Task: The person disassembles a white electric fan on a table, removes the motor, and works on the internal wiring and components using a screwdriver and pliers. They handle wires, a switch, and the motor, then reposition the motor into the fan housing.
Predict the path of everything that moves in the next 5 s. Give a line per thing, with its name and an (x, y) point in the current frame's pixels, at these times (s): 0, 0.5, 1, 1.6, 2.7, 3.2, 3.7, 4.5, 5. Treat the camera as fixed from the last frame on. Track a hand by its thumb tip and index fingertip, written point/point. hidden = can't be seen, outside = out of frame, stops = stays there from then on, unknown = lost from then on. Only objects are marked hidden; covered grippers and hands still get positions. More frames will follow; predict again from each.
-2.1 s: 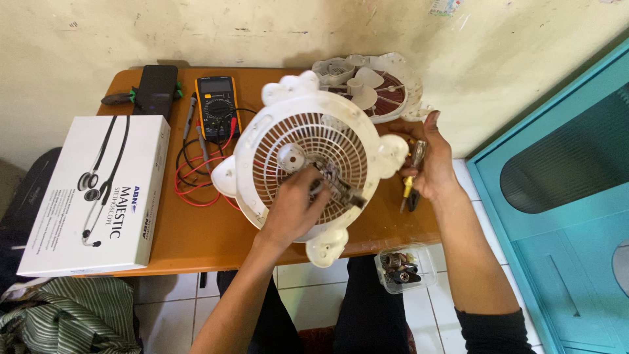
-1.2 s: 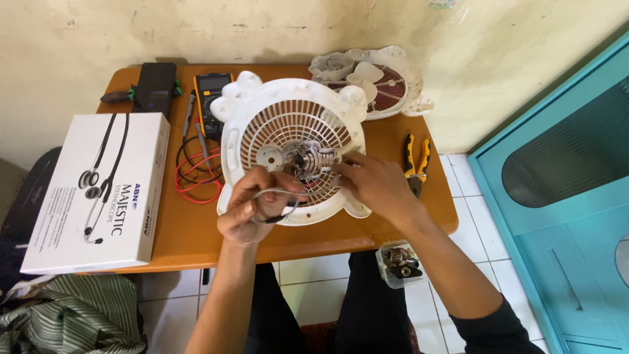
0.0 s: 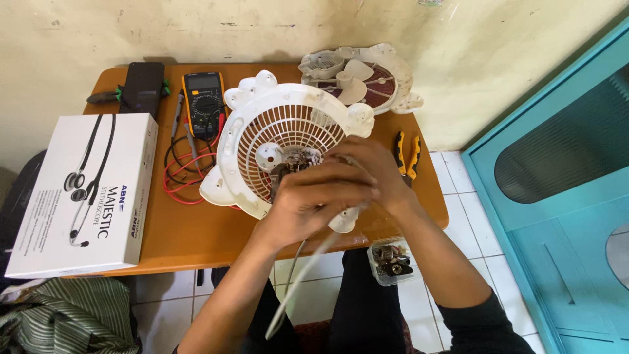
white fan housing with grille: (290, 150) (293, 161) (279, 159) (276, 164) (295, 165) (289, 162) (279, 159) (283, 165) (287, 160)
clear and yellow screwdriver: (413, 156) (445, 158) (379, 180) (367, 168) (384, 209) (375, 219) (374, 209) (377, 198) hidden
fan motor with coil and wires: (280, 177) (281, 185) (271, 188) hidden hidden (283, 193) (279, 189) (260, 198) (262, 192)
grey power cord: (316, 256) (491, 199) (314, 192) (294, 199) (259, 221) (241, 210) (239, 204) (266, 209) (291, 221)
left hand: (354, 199)/(368, 191) (348, 179)/(349, 162) (333, 153)/(342, 148) (328, 159)/(332, 150) (283, 194)/(281, 185) (261, 182)/(257, 175) (255, 176)/(249, 166) (301, 177)/(296, 160) (301, 199)/(314, 173)
right hand: (336, 177)/(330, 159) (406, 140)/(396, 144) (344, 183)/(344, 150) (349, 162)/(347, 138) (352, 184)/(347, 173) (352, 177)/(347, 189) (370, 173)/(345, 177) (350, 176)/(346, 166) (347, 169)/(344, 142)

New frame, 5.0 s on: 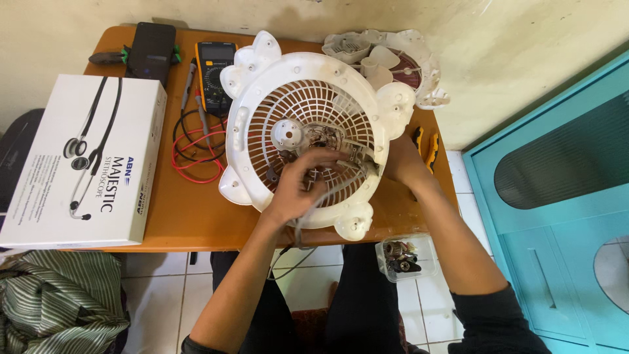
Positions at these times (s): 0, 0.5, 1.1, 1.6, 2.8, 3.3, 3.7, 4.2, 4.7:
clear and yellow screwdriver: hidden hidden (410, 156) (383, 193) (320, 164) (319, 155) (352, 152) (461, 134) (440, 151)
fan motor with coil and wires: (278, 171) (282, 171) (301, 170) (302, 184) (295, 174) (300, 177) (305, 171) (309, 184) (307, 186)
grey power cord: (316, 204) (338, 214) (361, 222) stops
left hand: (322, 182)/(341, 157) (325, 164)/(343, 149) (294, 158)/(300, 143) (303, 196)/(302, 180) (287, 170)/(290, 167) (289, 174)/(292, 167) (320, 185)/(305, 172) (328, 190)/(313, 180) (318, 186)/(309, 183)
right hand: (365, 156)/(366, 128) (381, 140)/(375, 127) (372, 150)/(406, 101) (415, 160)/(400, 148) (359, 153)/(343, 142) (332, 158)/(333, 148) (382, 150)/(374, 144) (487, 142)/(479, 134) (386, 166)/(389, 158)

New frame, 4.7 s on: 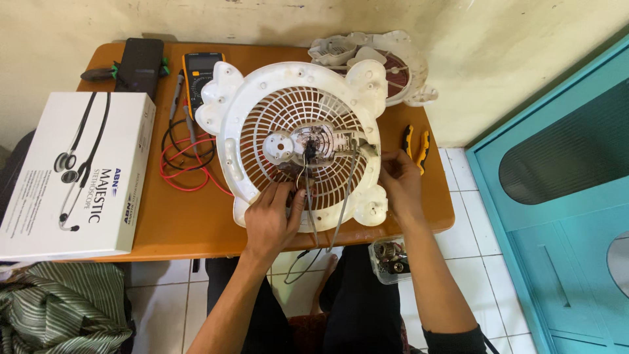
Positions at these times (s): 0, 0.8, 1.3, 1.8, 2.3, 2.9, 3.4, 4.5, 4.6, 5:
white fan housing with grille: (300, 147) (317, 143) (317, 143) (317, 143) (317, 143) (323, 141) (319, 134) stops
clear and yellow screwdriver: (423, 151) (398, 172) (444, 187) (425, 190) (431, 198) (436, 184) stops
fan motor with coil and wires: (290, 192) (309, 181) (309, 181) (309, 181) (309, 181) (309, 181) (314, 174) (311, 174) stops
left hand: (301, 191)/(293, 189) (391, 203)/(396, 192) (435, 212)/(440, 192) (426, 217)/(430, 190) (443, 226)/(454, 203) (320, 147)/(326, 127) (306, 152)/(310, 133) (290, 165)/(301, 137) (289, 164)/(300, 138) (284, 159)/(293, 138)
right hand: (372, 169)/(375, 161) (405, 181)/(413, 183) (452, 201)/(461, 208) (439, 204)/(444, 202) (461, 195)/(455, 194) (344, 150)/(335, 138) (335, 151)/(323, 133) (336, 176)/(335, 158) (331, 172)/(335, 166) (300, 188)/(329, 146)

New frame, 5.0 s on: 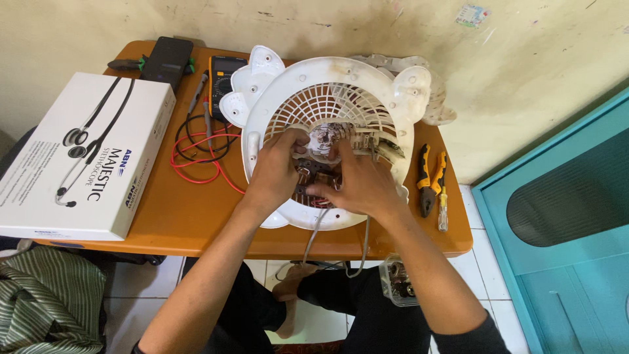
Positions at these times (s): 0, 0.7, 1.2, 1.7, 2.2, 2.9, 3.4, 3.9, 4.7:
white fan housing with grille: (327, 143) (324, 136) (330, 129) (327, 126) (338, 120) (338, 120) (339, 117) (333, 121) (308, 135)
fan motor with coil and wires: (314, 179) (311, 175) (329, 168) (328, 190) (277, 194) (279, 214) (260, 222) (144, 208) (174, 207)
left hand: (292, 161)/(304, 140) (279, 173)/(291, 142) (315, 153)/(312, 158) (330, 220)/(314, 170) (271, 222)/(267, 172) (283, 242)/(278, 189) (263, 258)/(251, 192) (188, 215)/(138, 174) (201, 217)/(165, 183)
right hand: (305, 191)/(338, 153) (310, 190)/(322, 156) (323, 177)/(350, 158) (329, 186)/(347, 164) (363, 167)/(349, 143) (349, 160)/(335, 157) (319, 166)/(322, 161) (314, 167)/(319, 165) (282, 158)/(288, 152)

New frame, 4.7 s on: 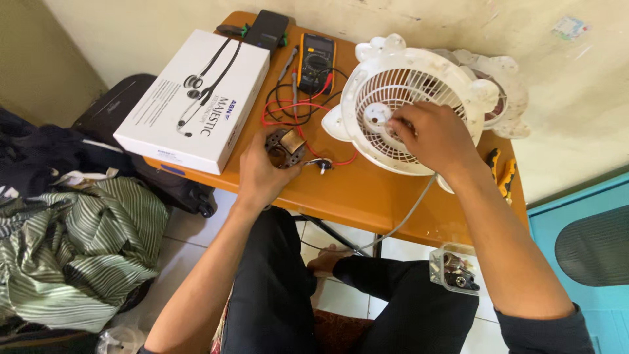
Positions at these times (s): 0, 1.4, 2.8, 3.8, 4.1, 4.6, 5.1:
fan motor with coil and wires: (286, 148) (297, 141) (304, 148) (308, 148) (310, 148) (317, 147) (315, 146)
left hand: (300, 164)/(278, 128) (285, 127)/(283, 138) (312, 167)/(293, 125) (290, 144)/(284, 136) (285, 144)/(280, 133) (286, 121)/(282, 98) (284, 123)/(282, 108)
right hand: (389, 124)/(393, 121) (298, 164)/(313, 137) (314, 146)/(319, 133) (312, 115)/(302, 106) (302, 105)/(298, 104) (298, 106)/(288, 105) (293, 117)/(292, 102)

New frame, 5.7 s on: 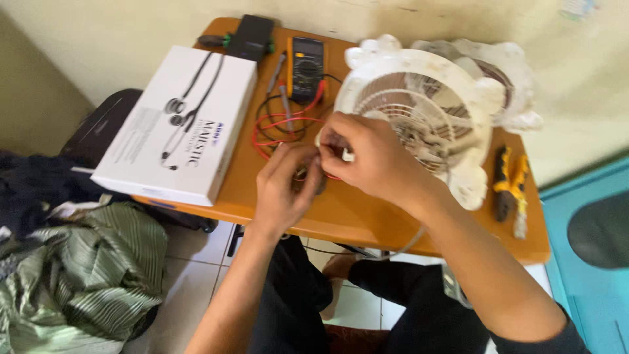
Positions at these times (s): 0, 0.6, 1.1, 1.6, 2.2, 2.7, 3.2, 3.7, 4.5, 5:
dark metal motor bracket: hidden hidden hidden (519, 308) (528, 304) (528, 308) (518, 309) (524, 312) (479, 282) (534, 308)
left hand: (316, 163)/(315, 153) (494, 337)/(503, 326) (504, 314)/(510, 308) (510, 317)/(513, 303) (519, 309)/(523, 295) (512, 299)/(522, 288) (510, 308)/(530, 313) (519, 320)/(533, 317) (449, 298)/(452, 265) (513, 314)/(521, 291)
right hand: (322, 157)/(329, 145) (521, 322)/(524, 311) (525, 315)/(534, 310) (551, 306)/(546, 302) (535, 310)/(538, 306) (545, 310)/(544, 302) (517, 328)/(531, 317) (511, 326)/(532, 321) (492, 303)/(509, 301) (539, 319)/(561, 317)

